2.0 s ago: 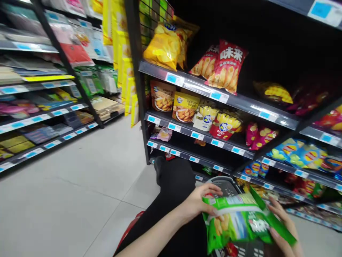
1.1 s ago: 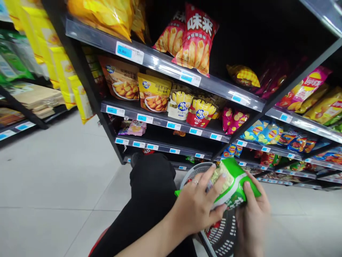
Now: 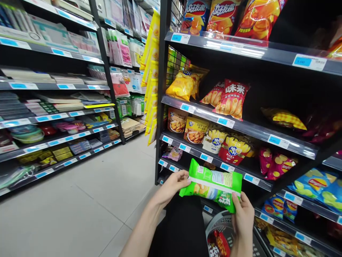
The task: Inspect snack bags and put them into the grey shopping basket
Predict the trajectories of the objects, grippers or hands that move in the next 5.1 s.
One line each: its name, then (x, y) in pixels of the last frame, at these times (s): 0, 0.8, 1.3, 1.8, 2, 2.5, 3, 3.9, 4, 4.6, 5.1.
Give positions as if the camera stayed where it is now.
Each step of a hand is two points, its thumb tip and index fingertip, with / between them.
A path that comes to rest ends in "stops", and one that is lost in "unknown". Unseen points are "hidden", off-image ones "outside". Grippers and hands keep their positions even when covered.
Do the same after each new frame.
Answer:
green peanut snack bag: (213, 186) (230, 193) (217, 183) (215, 186) (221, 188) (215, 200) (218, 198) (200, 216) (202, 213) (211, 209) (209, 228)
left hand: (194, 181)/(192, 181) (192, 183)/(199, 182) (191, 171)/(195, 165) (183, 175)/(184, 180) (189, 174)/(190, 176) (187, 187)/(198, 168) (205, 193)/(209, 177) (198, 201)/(195, 202) (200, 197)/(197, 201) (207, 187)/(207, 196) (206, 203)/(211, 207)
right hand: (232, 193)/(231, 191) (248, 201)/(248, 199) (241, 198)/(246, 193) (241, 195)/(245, 197) (249, 198)/(252, 200) (243, 213)/(240, 216) (233, 205)/(235, 189) (199, 222)/(202, 205) (199, 218)/(202, 203) (207, 208)/(204, 204) (210, 217)/(206, 215)

